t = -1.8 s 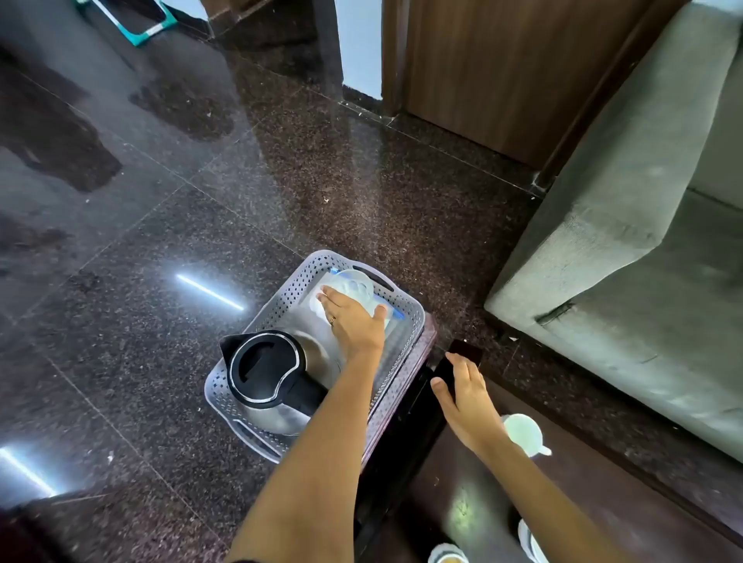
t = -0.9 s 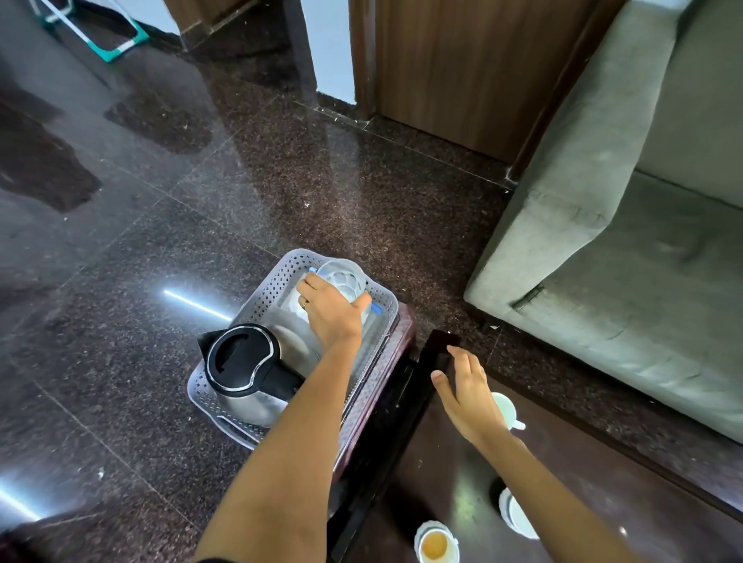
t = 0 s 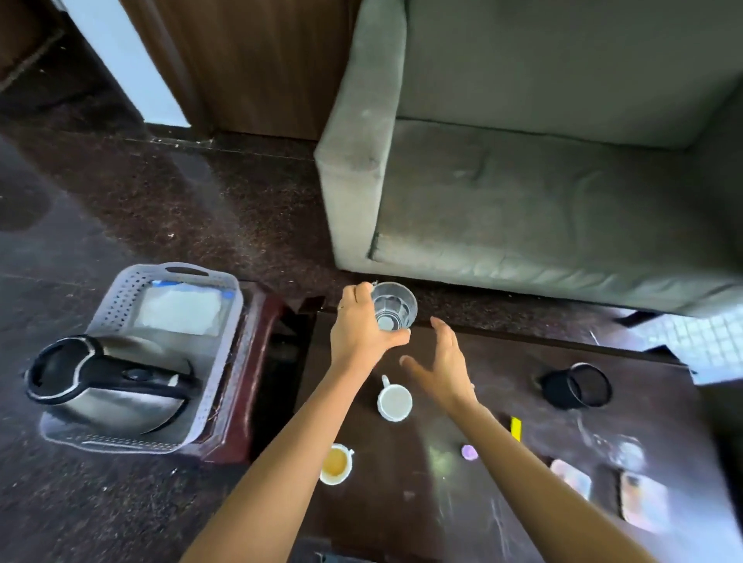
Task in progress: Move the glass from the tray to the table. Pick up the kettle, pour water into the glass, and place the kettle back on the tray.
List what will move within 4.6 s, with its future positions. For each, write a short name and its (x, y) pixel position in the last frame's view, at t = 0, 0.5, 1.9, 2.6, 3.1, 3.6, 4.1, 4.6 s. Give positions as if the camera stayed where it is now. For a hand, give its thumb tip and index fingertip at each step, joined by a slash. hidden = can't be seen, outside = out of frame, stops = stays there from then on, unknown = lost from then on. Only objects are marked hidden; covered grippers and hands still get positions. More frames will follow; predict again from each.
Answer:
clear drinking glass: (392, 308) (469, 355) (470, 372) stops
steel electric kettle: (110, 382) (110, 382) (110, 382) (110, 382) (110, 382) (136, 371) (135, 363) (189, 306)
left hand: (408, 334)/(373, 292) (477, 385)/(456, 338) (453, 378)/(435, 350) (304, 412)/(285, 388) (163, 455)/(148, 435) (137, 443)/(125, 426) (125, 436)/(118, 420) (153, 409)/(144, 392)
right hand: (402, 358)/(433, 319) (452, 384)/(477, 345) (462, 395)/(498, 359) (324, 380)/(337, 346) (154, 394)/(177, 359) (119, 367)/(134, 391) (112, 356)/(132, 385) (186, 306)/(189, 342)

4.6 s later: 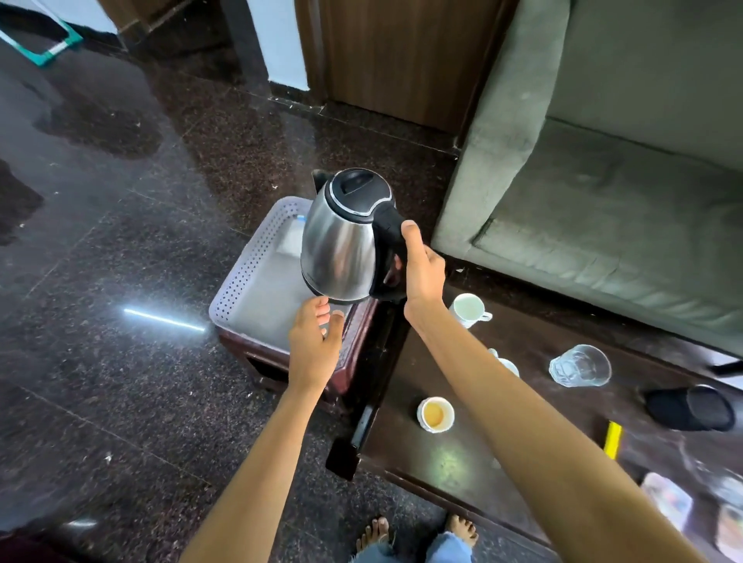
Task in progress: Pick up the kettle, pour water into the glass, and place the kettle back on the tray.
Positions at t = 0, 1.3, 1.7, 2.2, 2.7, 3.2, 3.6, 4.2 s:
steel electric kettle: (351, 238) (642, 439) (651, 440) (662, 440) (663, 431) (671, 427) (676, 421) (682, 419)
left hand: (337, 311)/(325, 297) (657, 443)/(623, 403) (674, 452)/(631, 409) (693, 446)/(635, 422) (672, 437)/(649, 421) (687, 428)/(665, 421) (695, 424)/(672, 416) (709, 424)/(682, 418)
right hand: (403, 224)/(401, 256) outside outside (740, 356)/outside (717, 342)/outside (718, 333)/outside (721, 328)/outside (725, 326)/outside

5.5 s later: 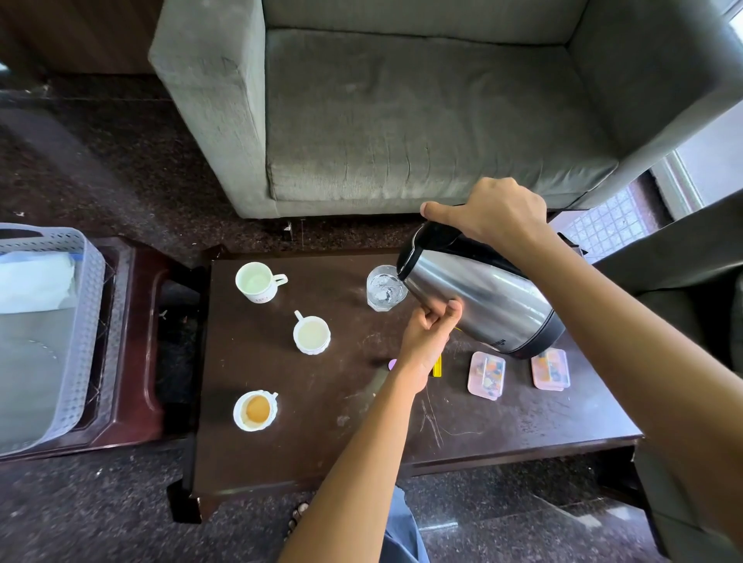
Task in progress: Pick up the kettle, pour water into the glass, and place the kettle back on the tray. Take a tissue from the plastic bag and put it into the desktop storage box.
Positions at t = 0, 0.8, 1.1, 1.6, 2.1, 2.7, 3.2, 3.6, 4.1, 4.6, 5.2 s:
steel electric kettle: (479, 293) (480, 296) (479, 298) (474, 317) (469, 321) (364, 273) (80, 275) outside outside outside outside
left hand: (461, 300)/(455, 301) (461, 303)/(454, 303) (461, 310)/(450, 313) (458, 333)/(436, 323) (464, 345)/(427, 298) (353, 315)/(304, 258) (59, 346)/(42, 333) outside outside outside (45, 394)/(42, 382)
right hand: (425, 203)/(479, 220) (428, 207)/(482, 224) (432, 210)/(484, 226) (468, 243)/(506, 285) (523, 278)/(545, 327) (451, 242)/(443, 302) (147, 212)/(167, 279) outside outside outside (3, 281)/(18, 291)

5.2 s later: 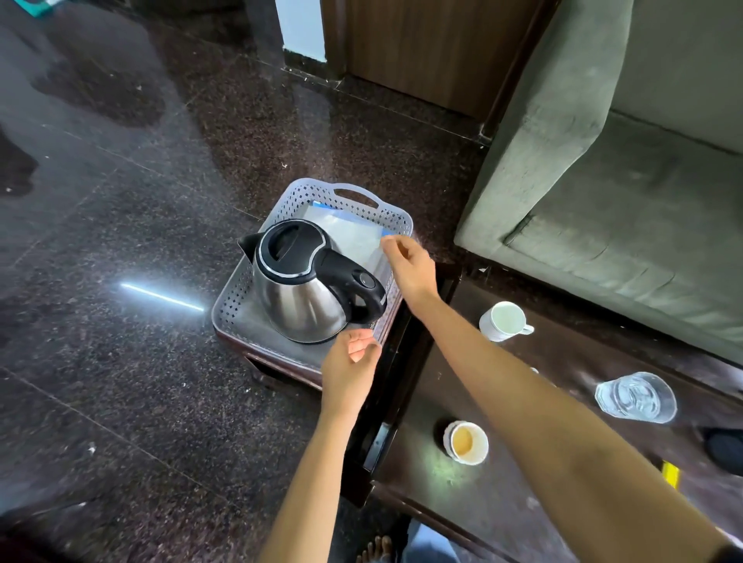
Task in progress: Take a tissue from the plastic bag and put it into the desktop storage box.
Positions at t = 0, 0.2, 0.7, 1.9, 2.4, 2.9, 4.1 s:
clear plastic bag with blue zipper: (351, 234) (351, 234) (342, 234) (479, 222) (602, 382) outside outside
white tissues: (351, 239) (351, 239) (338, 237) (475, 226) (581, 372) (691, 461) (659, 541)
left hand: (374, 343)/(371, 331) (402, 339)/(402, 329) (421, 306)/(423, 303) (432, 300)/(448, 299) (560, 395)/(544, 368) (689, 519)/(664, 506) (639, 510)/(638, 498)
right hand: (386, 241)/(380, 250) (382, 264)/(380, 245) (369, 270)/(367, 247) (485, 264)/(485, 261) (595, 422)/(587, 422) (694, 467)/(691, 480) (666, 513)/(678, 515)

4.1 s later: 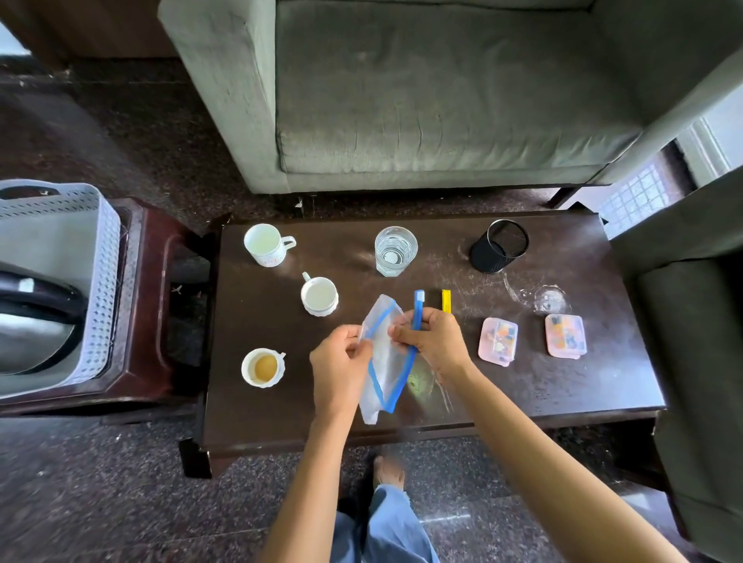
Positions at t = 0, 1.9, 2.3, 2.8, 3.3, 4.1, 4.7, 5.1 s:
clear plastic bag with blue zipper: (388, 358) (378, 375) (367, 381) (375, 391) stops
white tissues: (384, 356) (386, 376) (459, 386) (448, 352) (414, 314) (427, 293) (427, 298) (428, 304)
left hand: (365, 342)/(365, 333) (328, 371)/(333, 377) (312, 381)/(316, 393) (373, 361)/(357, 350) (412, 319)/(425, 312) (405, 289)/(422, 292) (390, 292)/(405, 289) (397, 297)/(414, 294)
right hand: (388, 332)/(397, 328) (392, 368)/(396, 374) (454, 378)/(453, 374) (452, 349)/(449, 338) (423, 323)/(408, 313) (448, 298)/(437, 289) (444, 299)/(451, 286) (459, 309)/(452, 277)

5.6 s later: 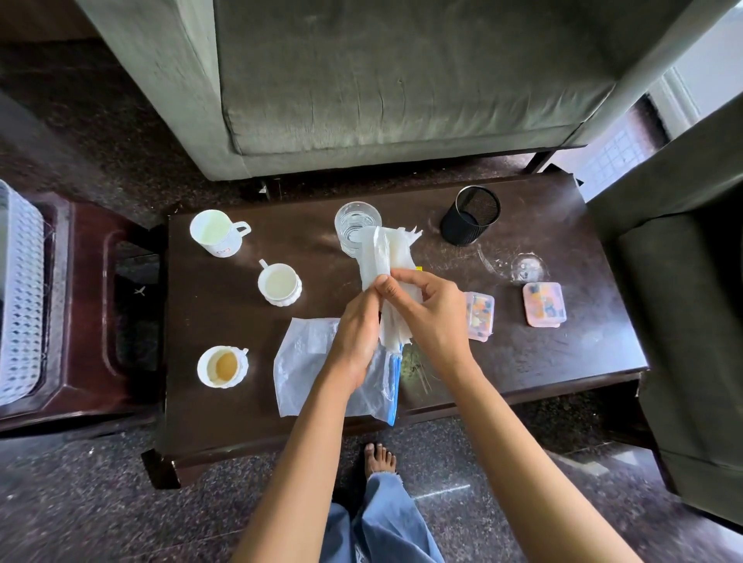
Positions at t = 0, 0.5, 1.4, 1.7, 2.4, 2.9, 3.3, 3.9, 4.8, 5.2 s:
white tissues: (389, 279) (395, 293) (395, 291) (392, 289) (386, 296) (378, 295) (383, 267) (461, 220) (499, 175) (486, 185)
left hand: (378, 277)/(405, 278) (394, 272)/(406, 277) (379, 276)/(382, 278) (373, 284)/(361, 277) (355, 275)/(354, 283) (357, 279)/(354, 277) (374, 246)/(364, 249) (449, 209)/(439, 205) (474, 183)/(477, 189) (469, 191)/(463, 194)
right hand: (380, 276)/(384, 277) (405, 279)/(429, 312) (425, 266)/(423, 289) (443, 265)/(443, 288) (411, 303)/(428, 271) (393, 296)/(396, 285) (405, 253)/(411, 257) (473, 242)/(474, 226) (500, 194)/(496, 183) (491, 204)/(490, 199)

